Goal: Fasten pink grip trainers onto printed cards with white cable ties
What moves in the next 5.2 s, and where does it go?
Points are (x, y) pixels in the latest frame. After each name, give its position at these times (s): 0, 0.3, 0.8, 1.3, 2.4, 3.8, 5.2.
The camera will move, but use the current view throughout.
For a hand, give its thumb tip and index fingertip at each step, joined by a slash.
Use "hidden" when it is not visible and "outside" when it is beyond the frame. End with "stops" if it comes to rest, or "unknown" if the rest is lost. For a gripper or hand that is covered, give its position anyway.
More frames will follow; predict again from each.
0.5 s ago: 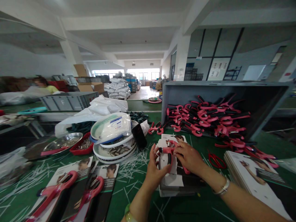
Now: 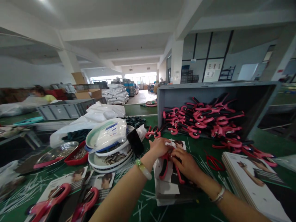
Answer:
left hand: (173, 145)/(171, 143) (170, 146)/(172, 147) (168, 147)/(173, 147) (169, 148)/(173, 148) (171, 147)/(172, 147) (168, 153)/(170, 151) (161, 166)/(160, 161)
right hand: (172, 156)/(170, 159) (172, 149)/(172, 153) (170, 149)/(169, 152) (170, 150)/(170, 153) (173, 151)/(170, 148) (173, 157)/(173, 160) (168, 162)/(167, 164)

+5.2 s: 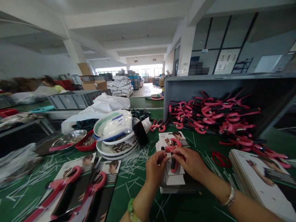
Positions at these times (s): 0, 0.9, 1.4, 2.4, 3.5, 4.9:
white cable tie: (168, 155) (170, 152) (169, 152) (175, 151) (170, 156) (170, 155)
left hand: (167, 157)/(166, 153) (165, 154)/(169, 151) (166, 154)/(168, 149) (173, 159)/(173, 150) (171, 157)/(167, 154) (170, 156)/(168, 156)
right hand: (174, 155)/(174, 156) (173, 152)/(172, 144) (170, 154)/(168, 146) (182, 148)/(179, 150) (176, 159)/(175, 161) (175, 169)/(175, 169)

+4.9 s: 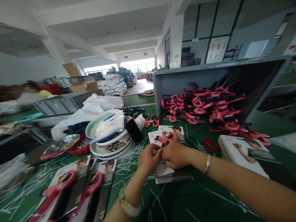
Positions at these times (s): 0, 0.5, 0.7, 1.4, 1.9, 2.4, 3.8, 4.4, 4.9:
pink grip trainer: (166, 142) (167, 144) (168, 143) (170, 143) (169, 142) (169, 143) (167, 144) (164, 146) (117, 164)
printed backing card: (172, 151) (172, 153) (172, 152) (174, 153) (173, 152) (173, 151) (170, 151) (166, 152) (119, 169)
red scissors: (210, 146) (206, 145) (205, 145) (189, 157) (183, 149) (180, 147) (173, 144) (198, 133) (207, 148)
left hand: (161, 149)/(160, 149) (162, 149)/(159, 151) (163, 150)/(159, 150) (169, 147)/(167, 148) (167, 144)/(166, 150) (168, 145)/(167, 150) (160, 149)/(160, 149) (154, 153)/(153, 150) unknown

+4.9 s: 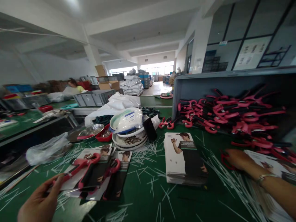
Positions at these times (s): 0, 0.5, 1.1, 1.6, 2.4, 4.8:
pink grip trainer: (137, 155) (88, 162) stops
printed backing card: (139, 158) (92, 163) stops
printed backing card: (184, 157) (184, 157) (182, 155) (183, 154) (180, 147) (163, 146)
white cable tie: hidden hidden (227, 154) (206, 144) (188, 148) (165, 138)
right hand: (227, 155)/(224, 157) (219, 172)/(216, 171) (228, 158)/(228, 164) (205, 148)/(207, 153) (206, 159)/(200, 159) (173, 142)/(170, 145)

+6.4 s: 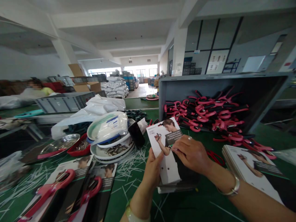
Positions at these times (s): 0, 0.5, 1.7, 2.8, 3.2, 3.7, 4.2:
printed backing card: (169, 150) (172, 155) (172, 156) (175, 155) (175, 155) (178, 149) (182, 141)
white cable tie: hidden (204, 163) (194, 150) (186, 164) (162, 158) (170, 153) (184, 148)
left hand: (165, 152)/(158, 142) (164, 151)/(157, 143) (163, 160)/(160, 150) (168, 161)/(164, 154) (167, 159)/(161, 152) (172, 151)/(170, 149) (181, 141)/(183, 144)
right hand: (172, 149)/(172, 151) (208, 168)/(207, 167) (186, 156)/(185, 156) (176, 161)/(172, 164) (180, 175)/(173, 163) (184, 163)/(182, 153) (192, 154)/(189, 147)

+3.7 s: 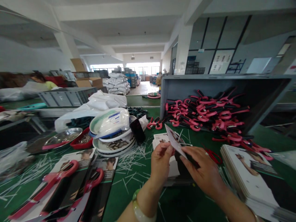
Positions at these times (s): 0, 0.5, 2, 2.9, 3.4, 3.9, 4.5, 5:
printed backing card: (178, 145) (183, 137) (174, 154) (175, 154) (175, 152) (176, 153) (174, 156) (174, 156)
pink grip trainer: hidden hidden hidden hidden (184, 120) (192, 122) (168, 140) (170, 132)
white cable tie: (171, 148) (184, 144) (162, 155) (161, 158) (158, 158) (157, 156) (155, 155) (155, 155)
left hand: (173, 146)/(171, 145) (182, 137)/(184, 141) (159, 152)/(160, 153) (163, 157)/(159, 158) (161, 160)/(160, 150) (161, 160)/(160, 149) stops
right hand: (184, 158)/(182, 149) (191, 150)/(189, 144) (175, 166)/(171, 157) (190, 133)/(189, 134) (187, 120)/(187, 117) (194, 119)/(195, 116) (178, 139)/(171, 136) (175, 135)/(170, 130)

